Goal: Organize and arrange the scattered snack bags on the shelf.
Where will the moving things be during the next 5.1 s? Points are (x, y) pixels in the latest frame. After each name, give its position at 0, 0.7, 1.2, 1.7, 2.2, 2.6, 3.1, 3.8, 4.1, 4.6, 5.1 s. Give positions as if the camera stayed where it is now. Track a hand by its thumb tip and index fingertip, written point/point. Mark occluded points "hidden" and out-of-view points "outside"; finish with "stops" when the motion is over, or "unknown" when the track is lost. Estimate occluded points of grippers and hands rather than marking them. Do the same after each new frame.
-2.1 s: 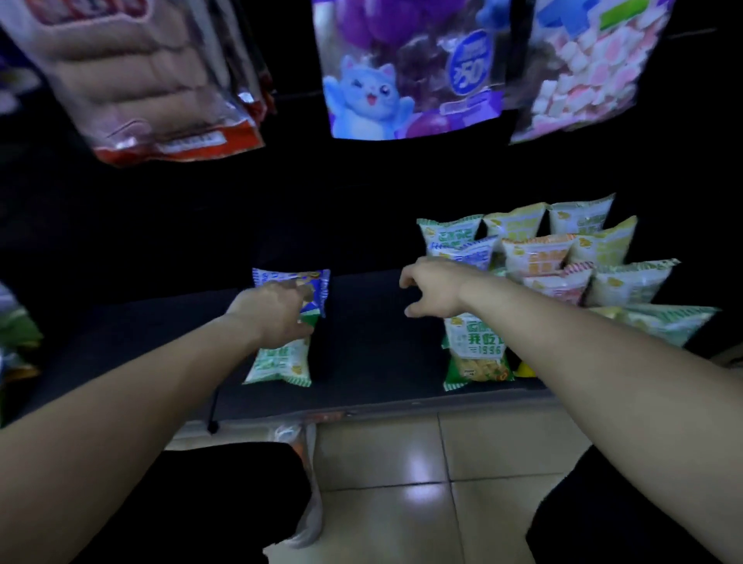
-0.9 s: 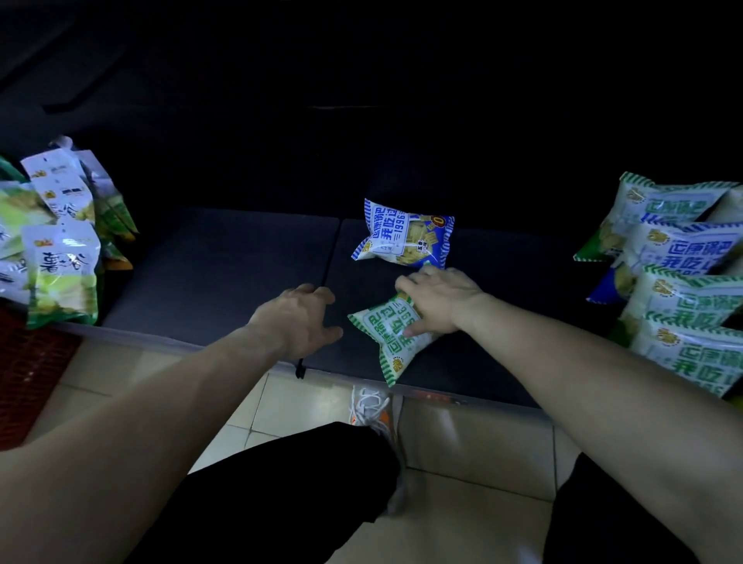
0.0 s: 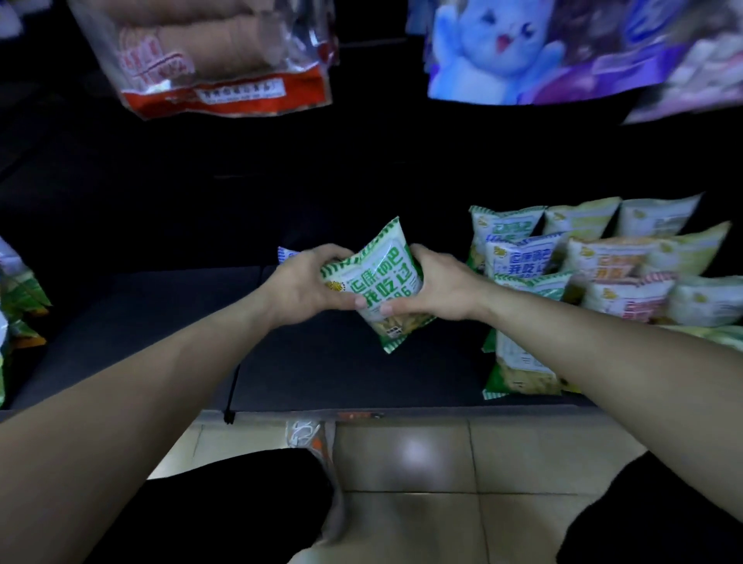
green and white snack bag: (381, 285) (427, 267) (437, 246) (430, 236) stops
blue and white snack bag: (287, 255) (287, 255) (287, 255) (287, 255) (304, 274) (305, 283) (323, 310) (449, 295) (444, 283) (452, 278) (452, 276)
left hand: (366, 303)/(356, 259) (417, 272)/(403, 234) (424, 247)/(413, 216) (377, 254)/(364, 222) (247, 315)/(235, 286) (243, 302)/(230, 277) (258, 298)/(243, 265) (432, 296)/(419, 252) (432, 281)/(425, 246) (439, 272)/(437, 244) (449, 270)/(419, 219)
right hand: (378, 312)/(393, 264) (553, 292)/(558, 251) (530, 284)/(532, 250) (446, 268)/(450, 230) (331, 285)/(340, 255) (309, 292)/(325, 265) (329, 337)/(342, 302) (522, 296)/(549, 238) (570, 296)/(586, 257) (532, 298)/(542, 266) (516, 287)/(521, 247)

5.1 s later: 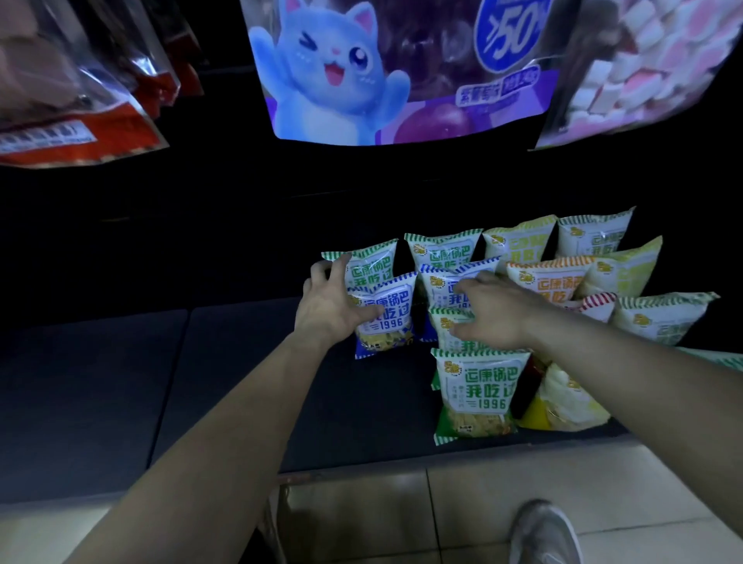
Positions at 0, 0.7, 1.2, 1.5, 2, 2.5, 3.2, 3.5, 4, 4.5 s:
left hand: (382, 309)/(346, 253) (382, 312)/(356, 256) (383, 312)/(355, 257) (386, 315)/(353, 258) (511, 402)/(496, 331) (512, 407)/(505, 353) (521, 404)/(500, 334) (610, 413)/(593, 331) (586, 405)/(589, 350) (589, 394)/(595, 340)
right hand: (450, 327)/(455, 280) (424, 324)/(434, 258) (427, 322)/(446, 267) (434, 318)/(449, 259) (566, 362)/(570, 312) (590, 409)/(572, 345) (622, 418)/(604, 334) (695, 425)/(690, 350) (707, 387)/(661, 340) (675, 402)/(655, 342)

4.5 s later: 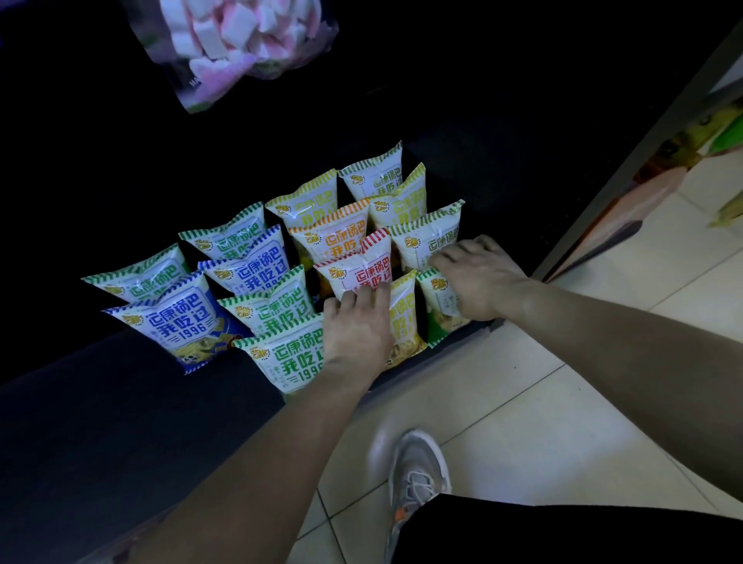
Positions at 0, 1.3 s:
left hand: (387, 329)/(377, 279) (403, 332)/(377, 273)
right hand: (454, 308)/(432, 261) (434, 309)/(434, 257)

